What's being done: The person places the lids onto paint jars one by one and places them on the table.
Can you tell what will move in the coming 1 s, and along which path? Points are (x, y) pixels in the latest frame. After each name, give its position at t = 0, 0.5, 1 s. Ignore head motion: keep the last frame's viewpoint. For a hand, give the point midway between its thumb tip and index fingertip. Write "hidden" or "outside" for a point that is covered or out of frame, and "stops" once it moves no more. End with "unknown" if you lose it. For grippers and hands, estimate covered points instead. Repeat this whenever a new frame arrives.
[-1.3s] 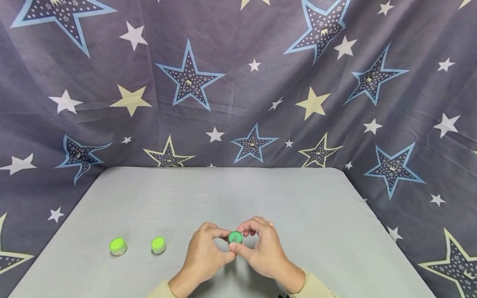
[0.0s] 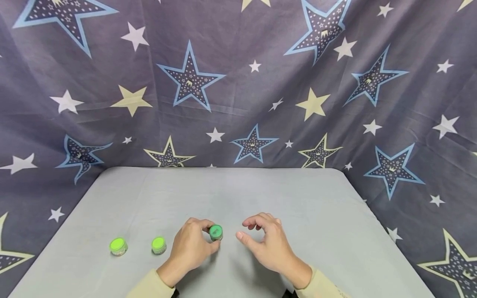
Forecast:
small paint jar with dark green lid: (216, 233) (207, 235) (202, 240)
left hand: (214, 235) (205, 238) (198, 244)

